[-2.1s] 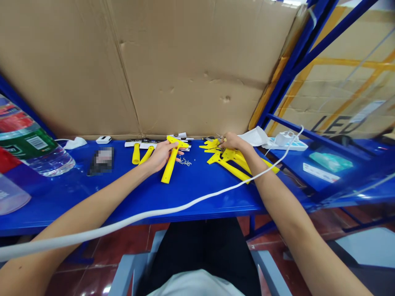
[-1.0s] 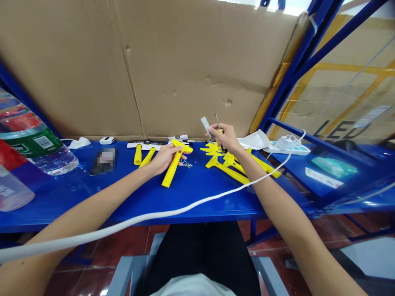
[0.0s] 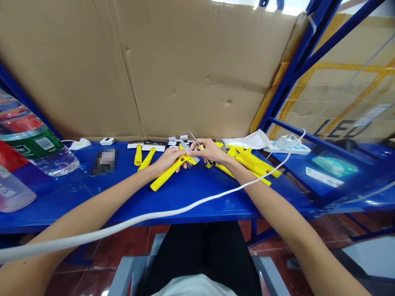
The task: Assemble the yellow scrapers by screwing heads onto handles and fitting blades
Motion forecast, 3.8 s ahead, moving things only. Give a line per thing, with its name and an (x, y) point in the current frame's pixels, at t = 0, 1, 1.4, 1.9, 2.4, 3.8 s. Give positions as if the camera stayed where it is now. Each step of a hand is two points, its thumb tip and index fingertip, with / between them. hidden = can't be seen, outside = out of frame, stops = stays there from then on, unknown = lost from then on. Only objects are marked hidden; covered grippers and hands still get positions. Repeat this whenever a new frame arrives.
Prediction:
metal scraper blade: (189, 151) (180, 140) (181, 140) (183, 145) (190, 154) (191, 155)
yellow scraper head plate: hidden (208, 148) (209, 146) (218, 128) (197, 145) (192, 155)
black and yellow screwdriver: (201, 149) (214, 148) (216, 145) (230, 129) (208, 144) (204, 153)
left hand: (190, 150)/(190, 159) (180, 138)/(179, 145) (180, 139)/(179, 145) (184, 143)/(183, 149) (190, 151)/(189, 159) (188, 152)/(191, 157)
right hand: (186, 154)/(192, 152) (210, 153)/(211, 151) (212, 143)/(212, 145) (221, 118)/(221, 124) (191, 143)/(196, 145) (186, 153)/(191, 153)

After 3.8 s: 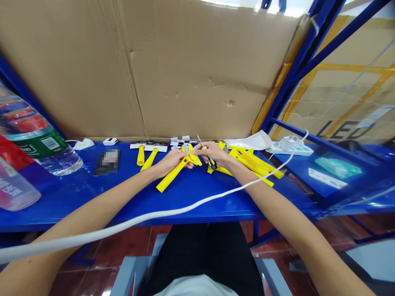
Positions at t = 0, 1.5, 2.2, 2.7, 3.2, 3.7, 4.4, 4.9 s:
yellow scraper handle: (174, 173) (176, 175) (175, 175) (175, 175) (174, 175) (176, 168) (177, 162) (175, 164)
yellow scraper head plate: (194, 155) (193, 155) (192, 156) (192, 155) (192, 155) (195, 153) (194, 150) (190, 146)
left hand: (191, 152)/(193, 157) (194, 156)/(195, 158) (194, 157)/(195, 158) (193, 156)/(194, 158) (193, 156)/(194, 157) (193, 160)/(194, 139) (189, 159)/(198, 155) (191, 150)/(192, 148)
right hand: (189, 154)/(193, 153) (189, 151)/(194, 155) (189, 151)/(192, 152) (189, 152)/(191, 155) (191, 153)/(190, 153) (191, 149)/(194, 149) (191, 146)/(192, 143) (193, 142)/(192, 142)

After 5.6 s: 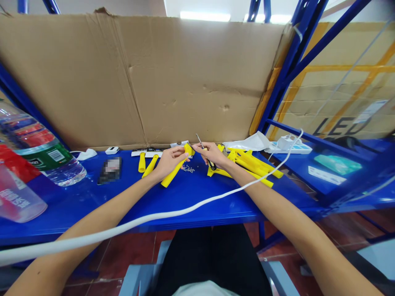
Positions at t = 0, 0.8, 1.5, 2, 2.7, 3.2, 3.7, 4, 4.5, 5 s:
yellow scraper handle: (175, 169) (164, 158) (165, 159) (172, 162) (173, 164) (172, 162) (167, 155) (168, 155) (170, 160) (177, 168)
yellow scraper head plate: (189, 150) (181, 144) (182, 145) (187, 150) (190, 154) (188, 149) (183, 141) (183, 142) (186, 149) (196, 158)
black and yellow screwdriver: (206, 154) (201, 161) (202, 156) (205, 156) (202, 159) (206, 157) (204, 160) (205, 160) (208, 145) (207, 154)
left hand: (189, 155)/(190, 152) (175, 151)/(181, 148) (175, 152)/(182, 151) (183, 157)/(189, 156) (185, 160)/(190, 157) (183, 156)/(189, 153) (176, 149)/(183, 145) (177, 150)/(183, 147) (178, 156)/(188, 152) (183, 164)/(196, 162)
right hand: (191, 147)/(191, 149) (193, 169)/(193, 168) (193, 159)/(195, 161) (188, 152)/(193, 154) (185, 158)/(191, 156) (190, 148)/(195, 150) (197, 168)/(197, 167) (199, 167)/(198, 168) (198, 146)/(200, 148) (191, 150)/(195, 153)

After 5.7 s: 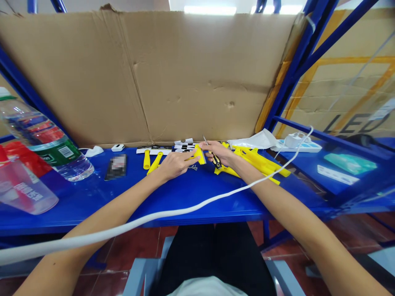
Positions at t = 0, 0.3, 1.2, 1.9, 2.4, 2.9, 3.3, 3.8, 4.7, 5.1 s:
yellow scraper handle: (182, 164) (181, 164) (183, 162) (171, 152) (171, 155) (172, 155) (175, 156) (179, 164) stops
metal scraper blade: hidden hidden hidden (183, 124) (185, 126) (186, 128) (187, 132) (192, 141) stops
yellow scraper head plate: (200, 155) (198, 153) (200, 152) (182, 129) (184, 131) (185, 133) (186, 136) (191, 144) stops
black and yellow screwdriver: (213, 155) (212, 156) (212, 153) (207, 155) (204, 162) (204, 159) (211, 143) (207, 148) stops
left hand: (186, 161)/(198, 159) (186, 160)/(198, 157) (187, 161)/(202, 156) (178, 137)/(180, 129) (178, 141)/(181, 130) (179, 143)/(177, 136) (183, 144)/(180, 137) (190, 151)/(187, 145) stops
right hand: (195, 149)/(200, 147) (194, 149)/(200, 151) (197, 146)/(201, 150) (197, 161)/(197, 160) (197, 170)/(196, 170) (196, 162)/(197, 163) (202, 139)/(203, 141) (199, 148)/(198, 148) (197, 151)/(199, 151) (195, 149)/(200, 151)

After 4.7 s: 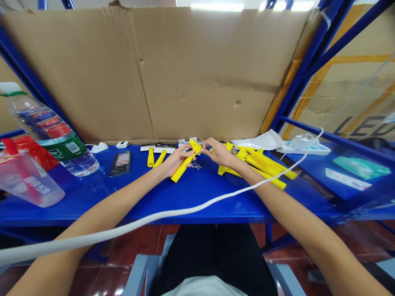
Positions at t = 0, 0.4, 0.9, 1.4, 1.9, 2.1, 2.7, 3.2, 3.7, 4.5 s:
yellow scraper handle: (183, 165) (183, 165) (182, 163) (174, 151) (177, 153) (176, 153) (183, 165) (184, 169) stops
metal scraper blade: (196, 141) (196, 141) (196, 140) (182, 123) (186, 127) (184, 128) (200, 146) hidden hidden hidden
yellow scraper head plate: (195, 146) (195, 145) (195, 143) (182, 127) (186, 131) (183, 132) (198, 148) (200, 152) (200, 153) (203, 156)
black and yellow screwdriver: (210, 148) (212, 147) (217, 148) (208, 160) (208, 159) (210, 148) stops
left hand: (196, 153)/(194, 147) (194, 152)/(194, 145) (193, 150)/(193, 142) (180, 136)/(177, 128) (183, 140)/(181, 132) (183, 139)/(181, 132) (194, 154)/(196, 146) (198, 157)/(200, 151) (199, 158)/(200, 152) (198, 161)/(201, 152)
right hand: (201, 150)/(203, 150) (199, 148)/(205, 150) (199, 146)/(209, 147) (198, 168)/(198, 166) (198, 163)/(198, 164) (201, 148)/(201, 149) (202, 144)/(202, 145) (200, 151)/(201, 151) stops

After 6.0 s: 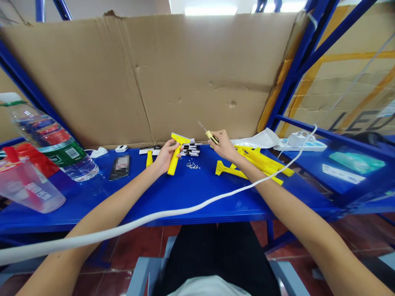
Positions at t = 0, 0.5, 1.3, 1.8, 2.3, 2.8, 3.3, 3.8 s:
metal scraper blade: (181, 136) (179, 138) (182, 138) (182, 137) (181, 138) (184, 141) stops
yellow scraper head plate: (181, 139) (179, 141) (181, 141) (181, 140) (180, 141) (183, 145) stops
black and yellow screwdriver: (210, 136) (205, 139) (206, 138) (207, 138) (204, 140) (205, 144) stops
right hand: (209, 141)/(207, 134) (204, 139)/(206, 136) (205, 137)/(208, 135) (206, 138)/(209, 131) (204, 142)/(206, 135) (206, 144)/(209, 139) (205, 146)/(208, 143) (208, 143)/(212, 140)

